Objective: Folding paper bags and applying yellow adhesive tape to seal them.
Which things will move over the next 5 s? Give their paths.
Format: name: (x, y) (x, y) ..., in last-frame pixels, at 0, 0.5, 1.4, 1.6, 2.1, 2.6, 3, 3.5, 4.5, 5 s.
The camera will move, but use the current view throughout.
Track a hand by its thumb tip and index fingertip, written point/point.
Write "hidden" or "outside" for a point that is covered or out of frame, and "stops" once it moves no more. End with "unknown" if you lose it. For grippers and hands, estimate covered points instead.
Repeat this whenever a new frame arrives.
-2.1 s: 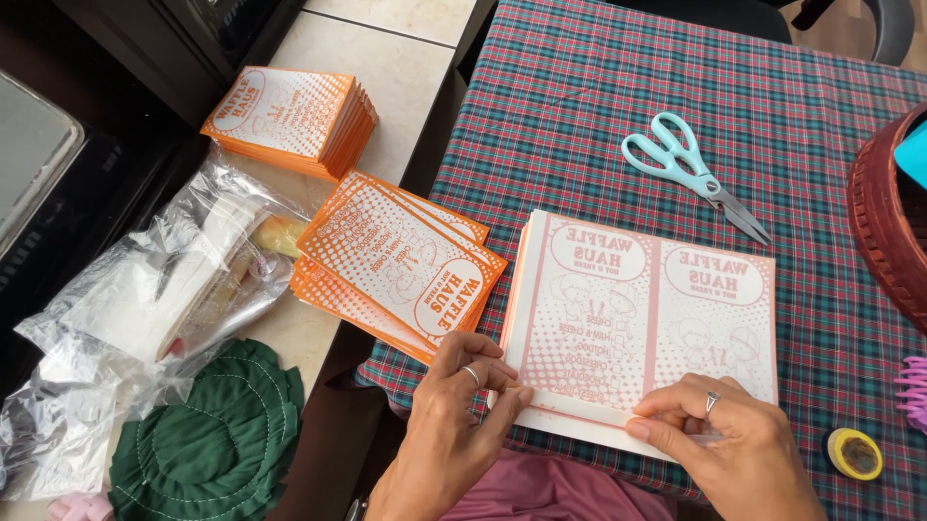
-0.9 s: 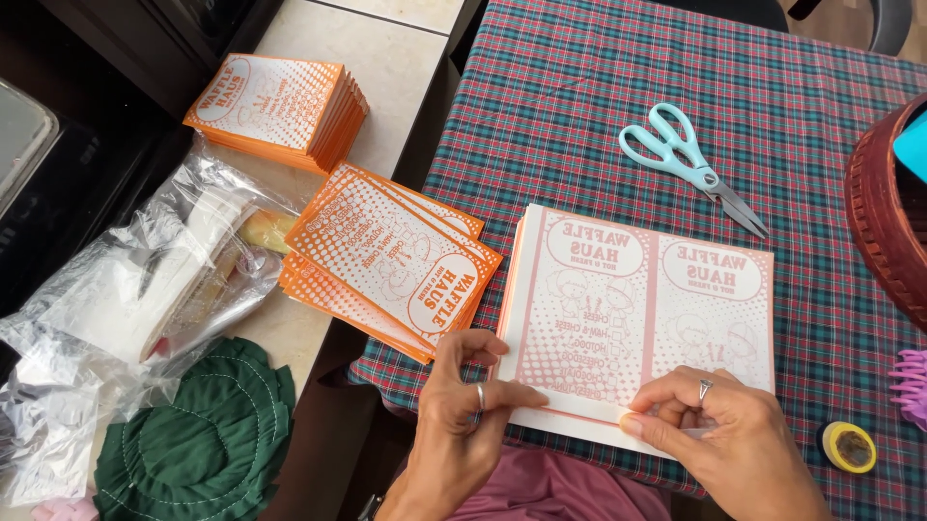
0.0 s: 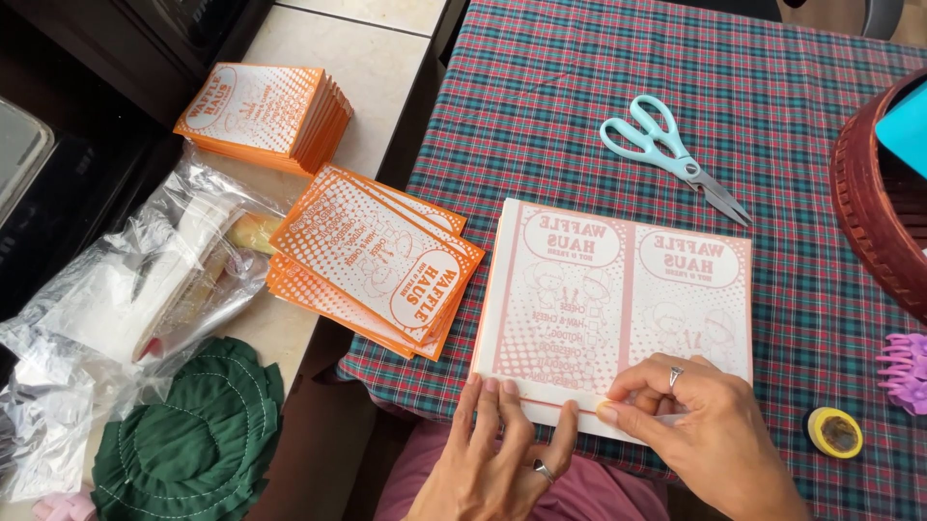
small yellow tape roll: (834, 433) (834, 433) (834, 433) (834, 433) (834, 433) (834, 433) (834, 433) (770, 436) (658, 427) (684, 432)
left hand: (529, 448)/(567, 404) (541, 438)/(589, 402) (550, 429)/(635, 400) (547, 428)/(641, 401) (547, 429)/(642, 399) (549, 429)/(646, 404) (541, 423)/(645, 404) (545, 427)/(642, 402) (562, 439)/(634, 400) (561, 441)/(631, 399)
right hand: (602, 414)/(614, 406) (646, 416)/(649, 408) (673, 416)/(682, 413) (672, 415)/(680, 412) (702, 420)/(706, 415) (705, 419)/(717, 401) (785, 424)/(786, 410) (743, 444)/(768, 429) (634, 445)/(651, 419) (662, 446)/(679, 419)

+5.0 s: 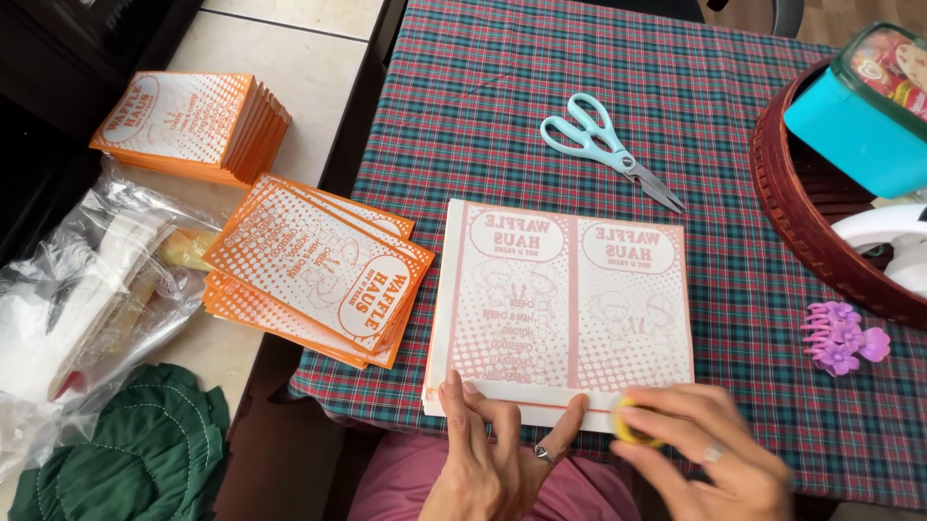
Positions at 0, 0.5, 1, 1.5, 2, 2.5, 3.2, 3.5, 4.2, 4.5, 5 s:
small yellow tape roll: (634, 421) (676, 422) (703, 425) (695, 417) (664, 420) (608, 417) (576, 417) (541, 414) (491, 407) (483, 402) (454, 392)
left hand: (519, 442)/(583, 393) (513, 440)/(584, 393) (508, 436)/(585, 393) (523, 440)/(586, 393) (521, 437)/(587, 393) (534, 444)/(585, 396) (486, 444)/(523, 396) (495, 439)/(512, 394) (530, 446)/(513, 399) (501, 421)/(487, 396) (458, 422)/(457, 392)
right hand: (615, 436)/(628, 409) (647, 442)/(660, 412) (669, 438)/(688, 410) (663, 428)/(674, 407) (637, 431)/(652, 411) (591, 433)/(601, 408) (553, 444)/(566, 392) (522, 439)/(540, 383) (544, 435)/(553, 405) (554, 421)/(553, 405) (554, 421)/(554, 407)

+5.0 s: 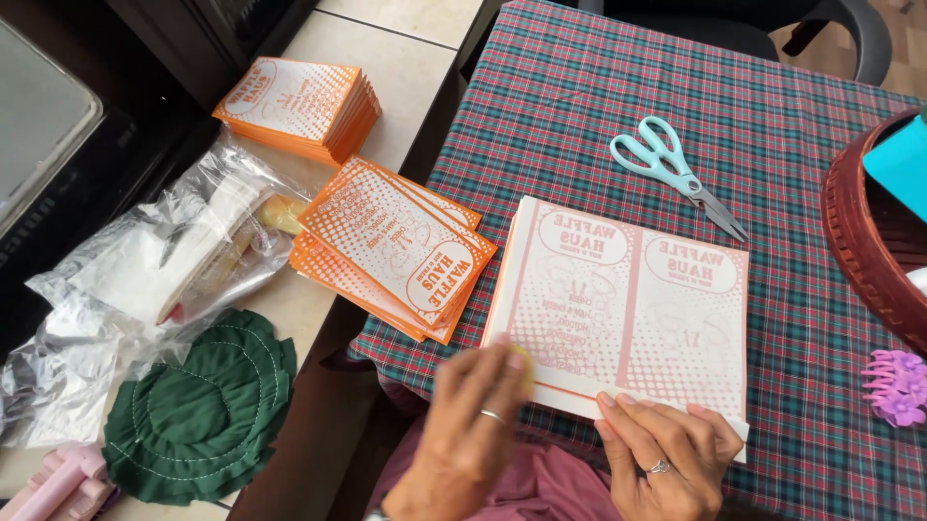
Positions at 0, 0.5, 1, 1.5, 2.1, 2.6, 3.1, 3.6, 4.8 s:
small yellow tape roll: (517, 363) (490, 354) (467, 349) (461, 347) (454, 343) stops
Waffle Haus printed paper sheet: (629, 313) (629, 311) (629, 312) (626, 315) (634, 321) (637, 313) (641, 314) (659, 313) (610, 294)
left hand: (513, 396)/(517, 367) (490, 384)/(494, 362) (451, 369)/(477, 342) (508, 385)/(489, 392) (549, 399)/(520, 412) (528, 384)/(515, 310) (563, 454)/(548, 418) (552, 401)/(526, 351) (617, 409)/(598, 405)
right hand: (602, 412)/(603, 399) (600, 411)/(602, 400) (599, 410)/(601, 402) (598, 413)/(600, 398) (611, 396)/(607, 388) (671, 388)/(667, 387) (662, 389)/(659, 389) (717, 389)/(724, 395) (706, 427)/(715, 411)

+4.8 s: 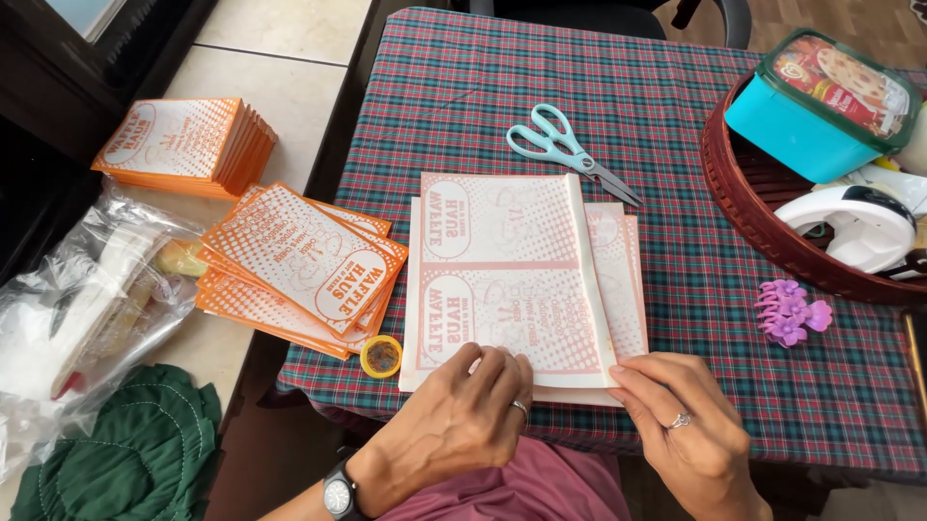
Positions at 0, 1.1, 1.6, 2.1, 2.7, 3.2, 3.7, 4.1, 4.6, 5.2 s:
left hand: (523, 384)/(511, 384) (587, 361)/(560, 364) (586, 359)/(560, 363) (584, 363)/(568, 345) (571, 381)/(548, 348) (483, 360)/(458, 363) (455, 359)/(435, 366) (451, 359)/(433, 365) (450, 357)/(432, 366) (460, 416)/(470, 369)
right hand: (612, 384)/(615, 368) (617, 373)/(618, 372) (614, 370)/(619, 371) (613, 369)/(627, 366) (611, 402)/(602, 387) (555, 419)/(557, 378) (556, 412)/(559, 378) (560, 407)/(560, 376) (561, 403)/(559, 376) (568, 407)/(559, 379)

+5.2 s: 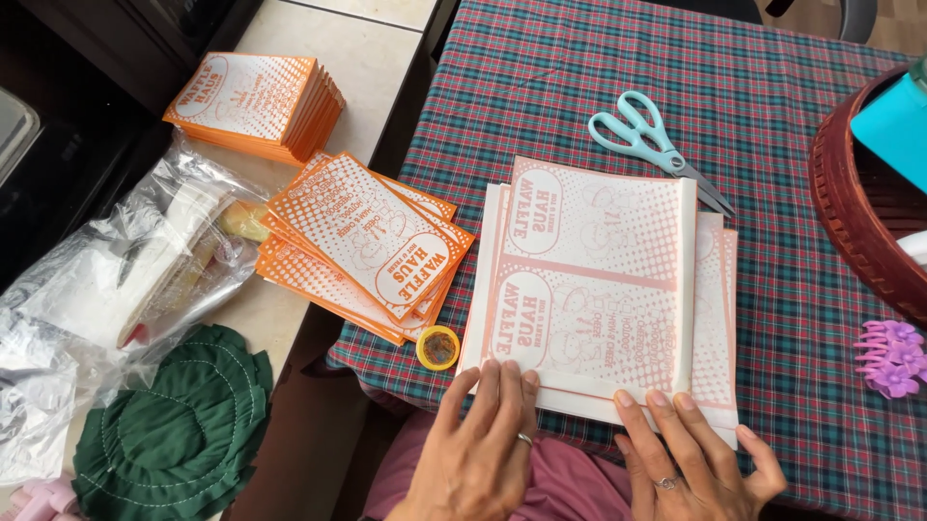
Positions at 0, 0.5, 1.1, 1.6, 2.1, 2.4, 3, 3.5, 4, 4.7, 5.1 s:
small yellow tape roll: (437, 347) (437, 347) (438, 341) (523, 366) (494, 355) (632, 400) (584, 381) (634, 409) (698, 425) (741, 426) (682, 415)
Waffle Haus printed paper sheet: (594, 278) (592, 277) (595, 277) (594, 281) (599, 280) (596, 276) (602, 278) (596, 285) (596, 278) (565, 296) (556, 339)
left hand: (516, 427)/(530, 377) (521, 406)/(520, 370) (446, 373)/(453, 334) (506, 414)/(536, 371) (490, 388)/(508, 349) (630, 444)/(636, 399) (579, 408)/(593, 366) (624, 445)/(628, 409) (601, 437)/(575, 381) (623, 468)/(643, 441) (637, 480)/(643, 477)
right hand: (630, 431)/(623, 400) (635, 424)/(614, 403) (641, 423)/(615, 402) (653, 439)/(615, 402) (682, 439)/(653, 415) (700, 451)/(697, 408) (709, 462)/(685, 408) (667, 479)/(653, 409) (656, 426)/(678, 418) (704, 406)/(723, 391) (652, 407)/(664, 378)

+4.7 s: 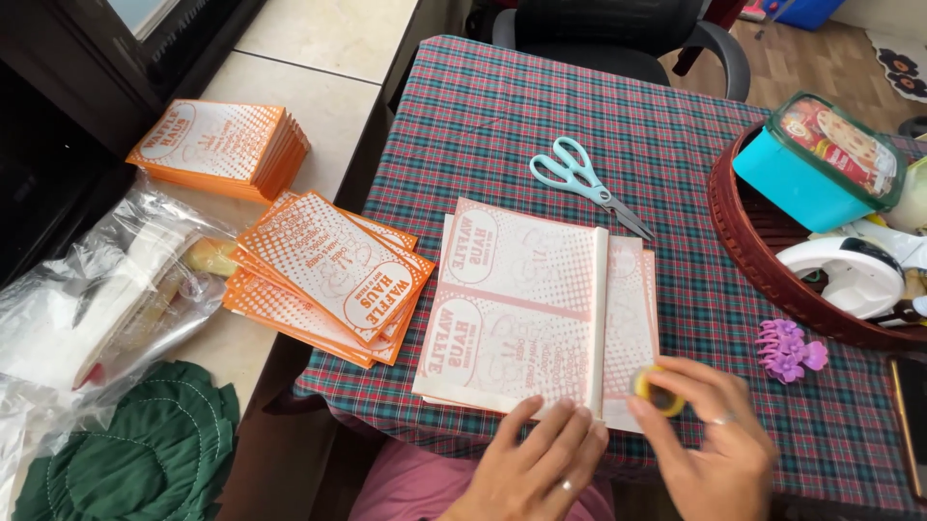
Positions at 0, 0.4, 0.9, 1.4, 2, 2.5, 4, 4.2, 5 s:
small yellow tape roll: (658, 392) (616, 392) (614, 274) stops
Waffle Haus printed paper sheet: (519, 308) (513, 350) (503, 377) (491, 409) (516, 475) (510, 457) (661, 398) (565, 276) (528, 318)
left hand: (577, 455)/(592, 430) (592, 470)/(596, 467) unknown
right hand: (638, 393)/(652, 378) (598, 402)/(606, 375) (601, 316)/(623, 265) (578, 430)/(575, 396) (568, 449)/(554, 417) (590, 484)/(587, 478) (691, 377)/(700, 385) (642, 395)/(625, 381) (576, 405)/(564, 397)

